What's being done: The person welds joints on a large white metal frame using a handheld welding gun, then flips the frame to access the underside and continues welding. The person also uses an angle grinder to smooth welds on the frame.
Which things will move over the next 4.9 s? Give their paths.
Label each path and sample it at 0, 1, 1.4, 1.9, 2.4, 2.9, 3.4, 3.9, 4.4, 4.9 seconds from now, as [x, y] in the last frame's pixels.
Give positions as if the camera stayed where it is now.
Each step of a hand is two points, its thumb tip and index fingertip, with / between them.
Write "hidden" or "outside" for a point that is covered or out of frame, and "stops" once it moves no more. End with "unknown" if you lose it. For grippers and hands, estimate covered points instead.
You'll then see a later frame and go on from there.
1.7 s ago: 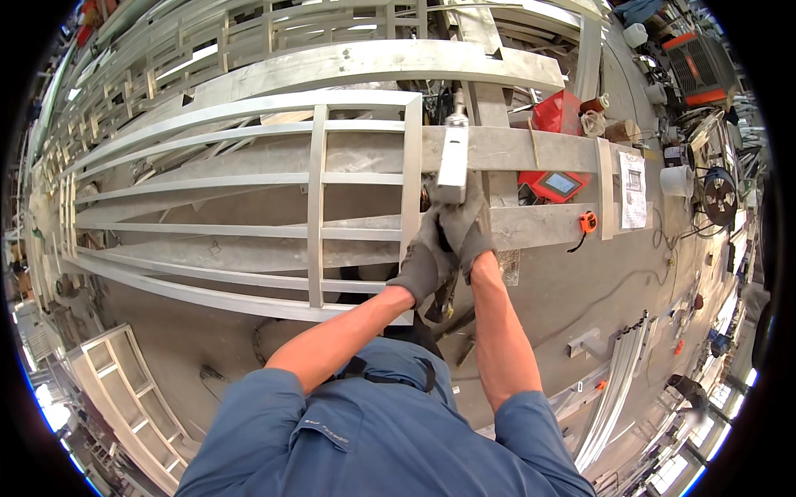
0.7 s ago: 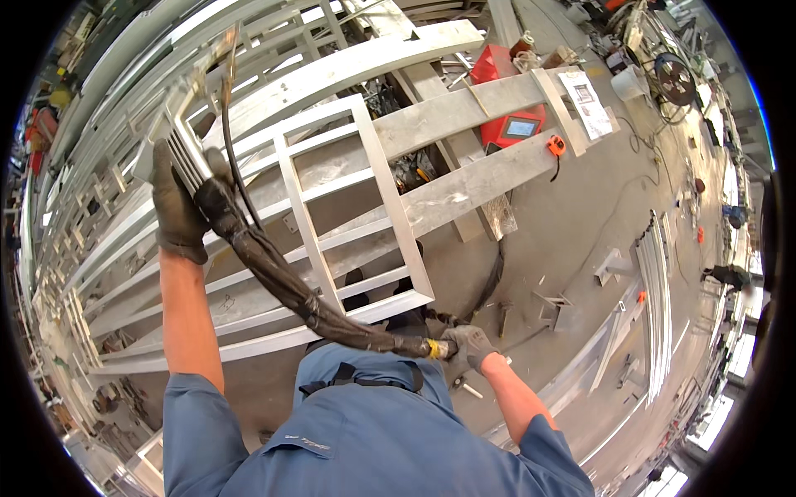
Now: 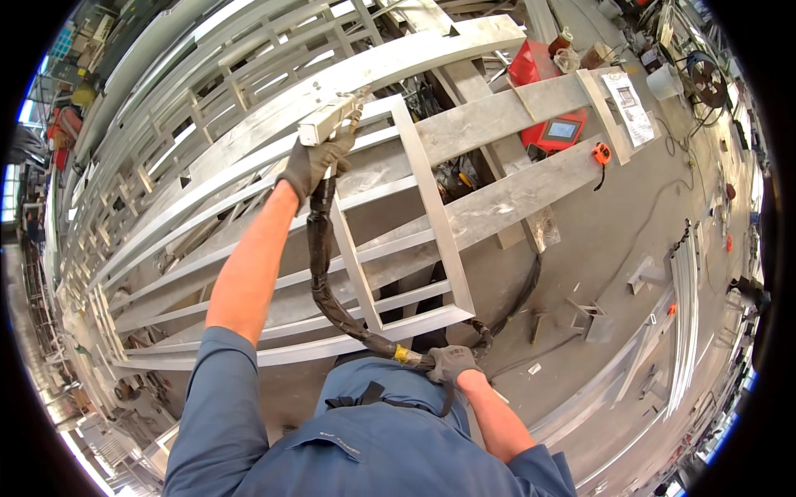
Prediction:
silver handheld welding gun: [330, 124] [355, 109] [356, 110] [364, 111] [368, 112] [363, 115] [355, 111] [359, 115] stops
black sleeved welding cable: [361, 334] [355, 308] [355, 307] [354, 308] [352, 306] [350, 309] [353, 304] stops
left hand: [350, 141]/[347, 134] [373, 124]/[369, 126] [373, 121]/[373, 124] [382, 126]/[378, 125] [386, 127]/[379, 124] [379, 130]/[371, 126] [375, 125]/[371, 126] [379, 131]/[373, 132] stops

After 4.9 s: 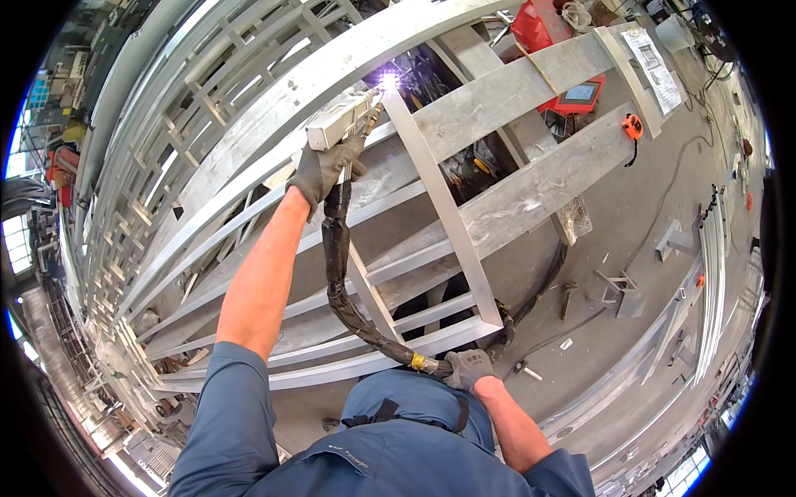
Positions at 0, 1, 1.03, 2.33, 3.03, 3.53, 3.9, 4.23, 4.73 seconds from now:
silver handheld welding gun: [340, 124] [336, 133] [336, 134] [326, 144] [338, 127] [339, 127] [340, 126] [340, 128] [334, 129]
left hand: [365, 138]/[360, 138] [363, 150]/[355, 144] [361, 151]/[355, 148] [354, 164]/[349, 163] [362, 143]/[359, 144] stops

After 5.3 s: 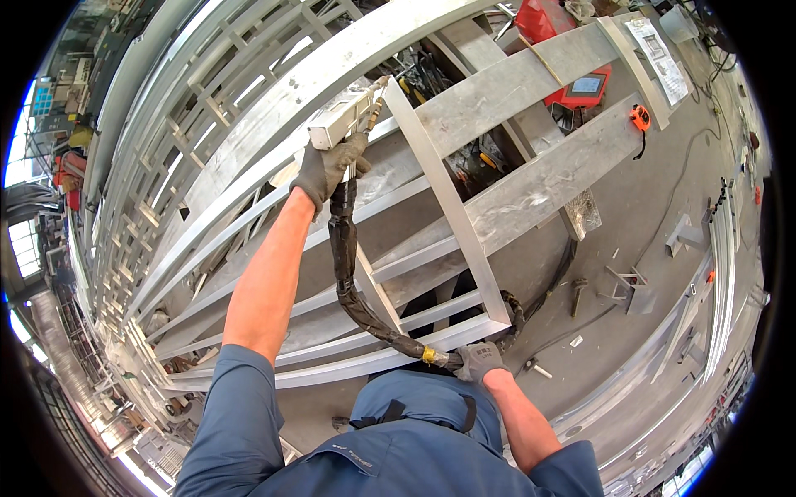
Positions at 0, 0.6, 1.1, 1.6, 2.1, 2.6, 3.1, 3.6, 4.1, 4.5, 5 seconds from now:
silver handheld welding gun: [341, 122] [341, 121] [338, 126] [338, 134] [337, 141] [307, 171] [351, 189] [347, 185] [351, 183] stops
black sleeved welding cable: [378, 329] [378, 330] [375, 334] [373, 339] [371, 342] [406, 357] [446, 357] stops
left hand: [366, 137]/[362, 135] [369, 138]/[361, 134] [366, 144]/[358, 136] [362, 153]/[357, 146] [363, 160]/[355, 154] [338, 183]/[346, 182] [375, 197]/[386, 193] [373, 189]/[383, 191] [376, 189]/[383, 183] [379, 187]/[384, 189] [381, 190]/[390, 193]
right hand: [457, 372]/[462, 356] [456, 372]/[462, 357] [456, 375]/[459, 358] [454, 378]/[458, 360] [452, 379]/[457, 361] [496, 379]/[497, 365] [520, 397]/[523, 385] stops

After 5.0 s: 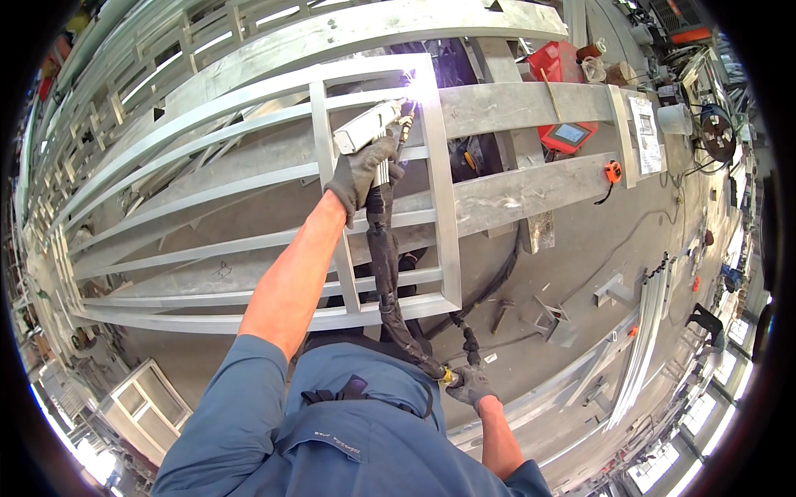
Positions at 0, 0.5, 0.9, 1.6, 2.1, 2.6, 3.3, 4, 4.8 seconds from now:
silver handheld welding gun: [367, 129] [371, 133] [373, 192] [386, 197] [391, 198] [392, 204] [399, 247] [402, 270] [409, 270]
black sleeved welding cable: [398, 331] [401, 339] [413, 364] [425, 366] [429, 367] [430, 372] [439, 387] [444, 391] [434, 393]
left hand: [393, 142]/[395, 149] [394, 149]/[400, 152] [397, 207]/[404, 209] [409, 213]/[413, 214] [418, 216]/[417, 212] [419, 221]/[419, 215] [426, 263]/[424, 257] [427, 289]/[426, 275] [436, 287]/[433, 274]
right hand: [448, 387]/[453, 374] [445, 394]/[453, 381] [463, 409]/[466, 396] [466, 407]/[469, 393] [467, 406]/[470, 391] [466, 409]/[471, 395] [459, 417]/[461, 397] [458, 413]/[464, 400] [447, 416]/[452, 405]

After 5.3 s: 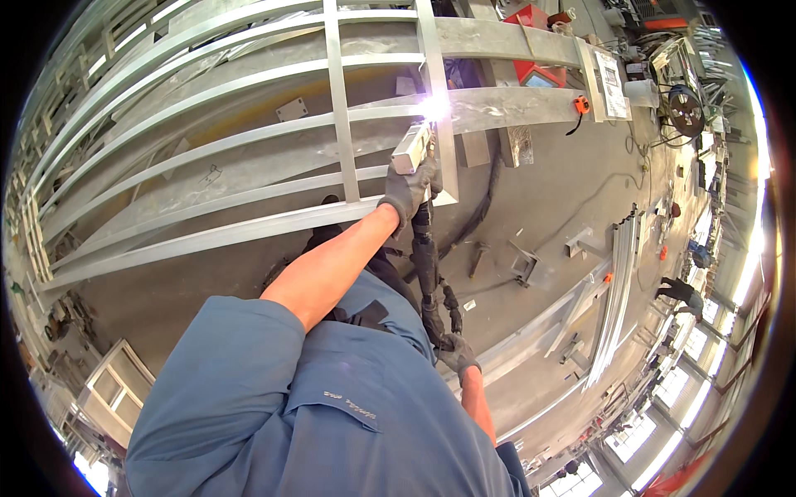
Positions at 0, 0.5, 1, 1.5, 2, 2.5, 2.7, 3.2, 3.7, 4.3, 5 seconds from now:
silver handheld welding gun: [412, 148] [410, 153] [415, 213] [413, 212] [416, 210] [414, 212] [415, 215] [420, 224] [539, 282] [563, 212] [568, 153]
black sleeved welding cable: [430, 311] [432, 314] [428, 326] [430, 333] [431, 332] [431, 333] [432, 335] [435, 335] [442, 311] [454, 258] [545, 243]
left hand: [436, 160]/[432, 152] [434, 168]/[431, 162] [438, 227]/[431, 216] [437, 229]/[431, 220] [440, 223]/[433, 217] [440, 226]/[433, 218] [441, 229]/[434, 220] [447, 239]/[437, 230] [523, 308]/[532, 257] [531, 233]/[537, 186] [406, 222]/[394, 233]
right hand: [435, 351]/[443, 340] [438, 355]/[447, 342] [436, 369]/[436, 355] [436, 368]/[436, 357] [437, 369]/[438, 357] [437, 371]/[438, 358] [439, 371]/[439, 359] [438, 372]/[439, 359] [485, 310]/[497, 279] [509, 223]/[510, 195] [555, 183]/[545, 179]

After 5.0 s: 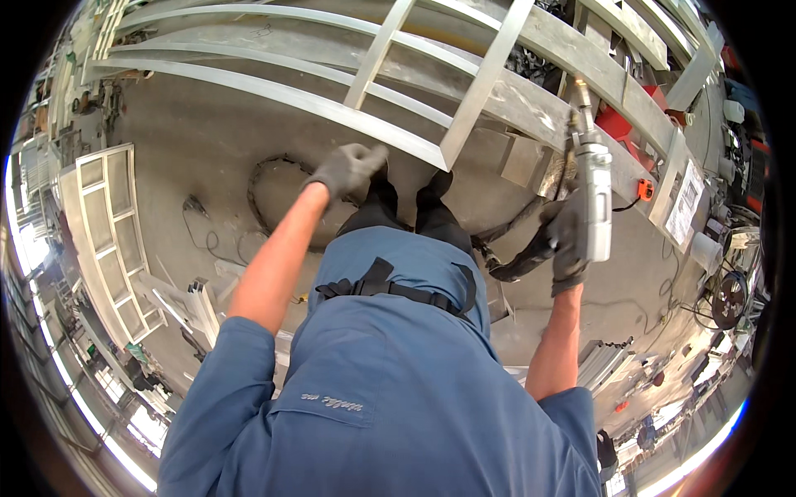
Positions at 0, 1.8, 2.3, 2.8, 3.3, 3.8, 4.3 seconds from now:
silver handheld welding gun: [593, 193] [478, 221] [486, 222] [489, 228] [491, 233] [492, 238] [490, 245]
black sleeved welding cable: [507, 271] [485, 306] [491, 313] [492, 318] [492, 321] stops
left hand: [384, 150]/[373, 160] [362, 111]/[340, 125] stops
right hand: [559, 214]/[552, 206] [474, 249]/[478, 238] [476, 248]/[481, 247] [477, 251]/[483, 252] [479, 255]/[485, 258] [479, 262]/[486, 264] [480, 268]/[487, 271]

